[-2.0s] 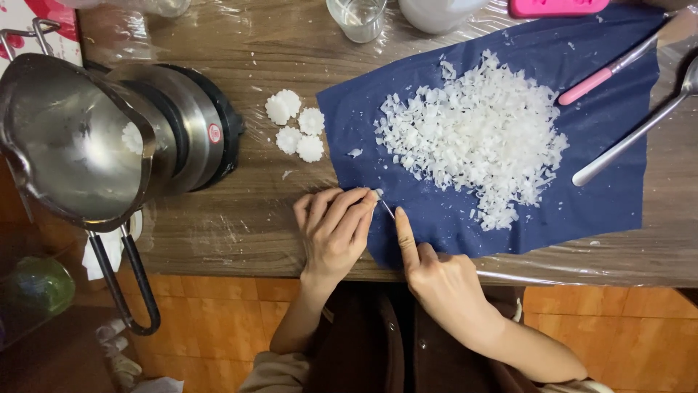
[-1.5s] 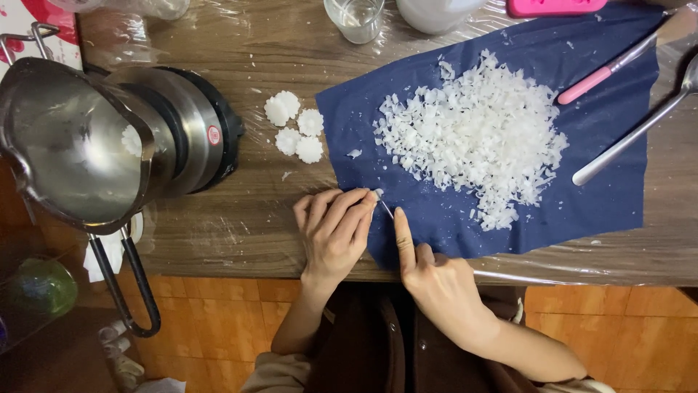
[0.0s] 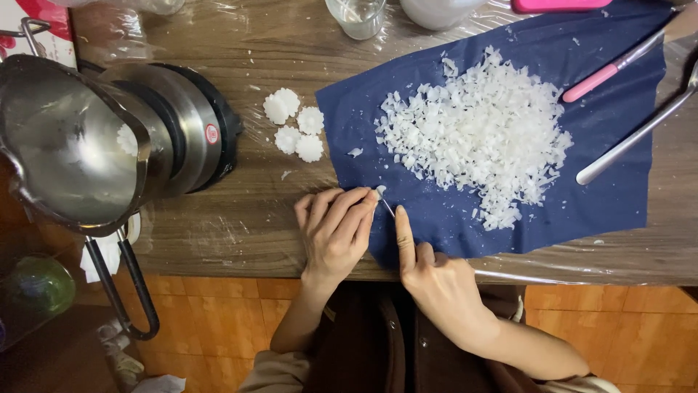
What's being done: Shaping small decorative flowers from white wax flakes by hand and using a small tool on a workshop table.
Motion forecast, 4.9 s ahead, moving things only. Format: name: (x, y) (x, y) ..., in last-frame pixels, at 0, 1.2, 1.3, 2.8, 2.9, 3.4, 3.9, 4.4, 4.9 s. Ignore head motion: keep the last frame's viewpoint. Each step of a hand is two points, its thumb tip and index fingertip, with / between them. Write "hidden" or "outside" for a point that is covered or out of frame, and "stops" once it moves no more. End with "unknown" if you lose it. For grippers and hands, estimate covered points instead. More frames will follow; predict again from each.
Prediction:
small metal craft knife: (389, 209) (390, 207) (389, 206) (401, 200) (398, 201) (404, 200) (391, 215) stops
left hand: (373, 196)/(376, 197) (373, 194)/(375, 199) (373, 195)/(375, 198) (363, 199)/(372, 192) (371, 205)/(372, 190) (385, 205)/(368, 171) (366, 191)/(367, 193) (359, 197)/(366, 189) (376, 197)/(366, 190)
right hand: (436, 249)/(400, 212) (437, 249)/(400, 210) (434, 248)/(401, 210) (439, 240)/(413, 204) (430, 237)/(409, 205) (432, 234)/(416, 205) (419, 247)/(399, 215) (422, 245)/(399, 215) (428, 249)/(402, 216)

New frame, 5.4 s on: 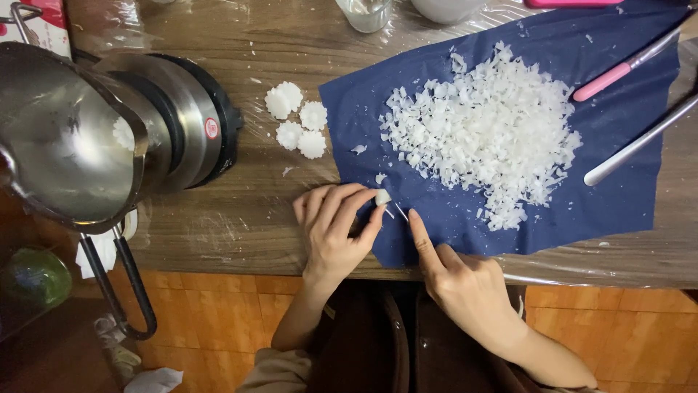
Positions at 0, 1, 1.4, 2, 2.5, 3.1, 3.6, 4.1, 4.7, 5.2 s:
small metal craft knife: (402, 213) (399, 215) (398, 209) (392, 220) (394, 218) (393, 216) (394, 215) (394, 213) (398, 209) (431, 199)
right hand: (443, 251)/(414, 216) (431, 256)/(409, 219) (433, 254)/(410, 215) (428, 263)/(401, 221) (434, 258)/(405, 219) (432, 257)/(404, 219) (431, 256)/(405, 219) (433, 259)/(405, 217) (439, 257)/(409, 211) (455, 252)/(440, 204)

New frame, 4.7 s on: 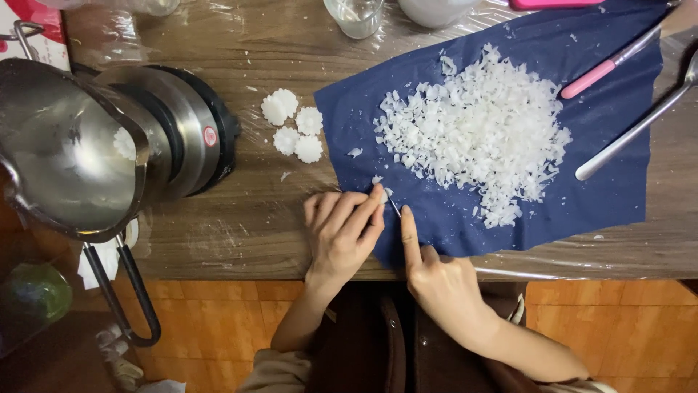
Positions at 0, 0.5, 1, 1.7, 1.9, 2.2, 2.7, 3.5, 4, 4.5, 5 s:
small metal craft knife: (396, 209) (428, 197) (390, 225) (404, 223) (416, 214) (401, 210) (387, 213) (385, 212) (384, 208) (383, 207) (389, 212)
left hand: (379, 200)/(382, 188) (370, 202)/(377, 188) (386, 210)/(383, 199) (405, 188)/(400, 163) (378, 199)/(364, 180) (379, 195)/(373, 191) (376, 200)/(373, 194) (378, 200)/(372, 195) (377, 200)/(372, 196) (374, 197)/(370, 196) (373, 195)/(371, 196)
right hand: (438, 254)/(407, 210) (454, 249)/(437, 202) (427, 251)/(401, 228) (434, 256)/(418, 228) (446, 249)/(424, 216) (432, 246)/(411, 212) (438, 254)/(398, 216) (429, 258)/(396, 215) (429, 256)/(395, 213) (425, 253)/(392, 210) (429, 254)/(400, 215)

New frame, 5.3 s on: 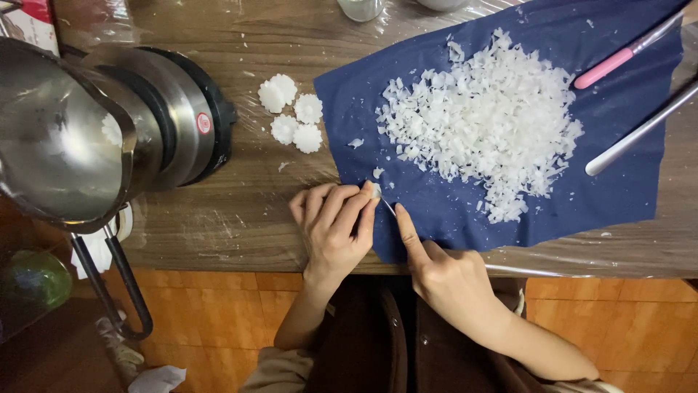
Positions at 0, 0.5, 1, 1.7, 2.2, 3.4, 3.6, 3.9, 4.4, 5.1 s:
right hand: (427, 253)/(401, 212) (425, 251)/(396, 207) (419, 244)/(394, 200) (424, 252)/(404, 214) (434, 254)/(401, 209) (430, 248)/(404, 205) (431, 254)/(405, 210) (432, 260)/(401, 210) stops

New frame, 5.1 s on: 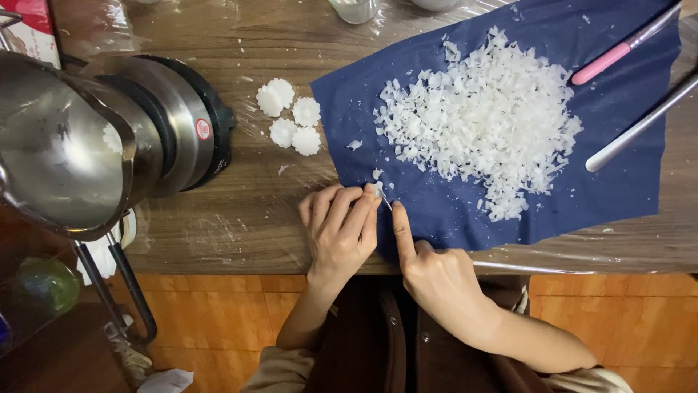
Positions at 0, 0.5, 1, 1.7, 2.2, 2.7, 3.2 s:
small metal craft knife: (387, 202) (387, 201) (388, 200) (411, 180) (401, 214) (405, 214) (415, 201)
left hand: (375, 190)/(374, 192) (372, 190)/(372, 194) (368, 197)/(370, 191) (376, 199)/(368, 189) (399, 185)/(383, 198) (416, 153)/(402, 155) (417, 182)/(405, 169)
right hand: (428, 254)/(399, 206) (432, 249)/(396, 204) (424, 241)/(400, 202) (432, 215)/(415, 180) (424, 234)/(414, 210) (434, 249)/(421, 218) (439, 231)/(433, 204)

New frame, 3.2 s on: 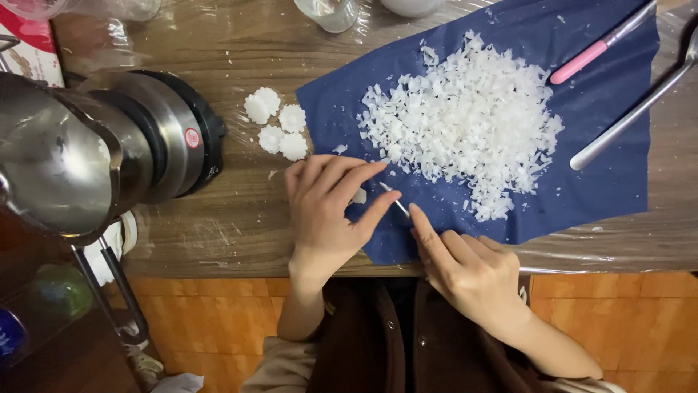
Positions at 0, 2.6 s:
small metal craft knife: (398, 203) (400, 225)
left hand: (396, 185)/(384, 172) (302, 330)/(306, 344)
right hand: (422, 233)/(415, 206) (424, 256)/(411, 229)

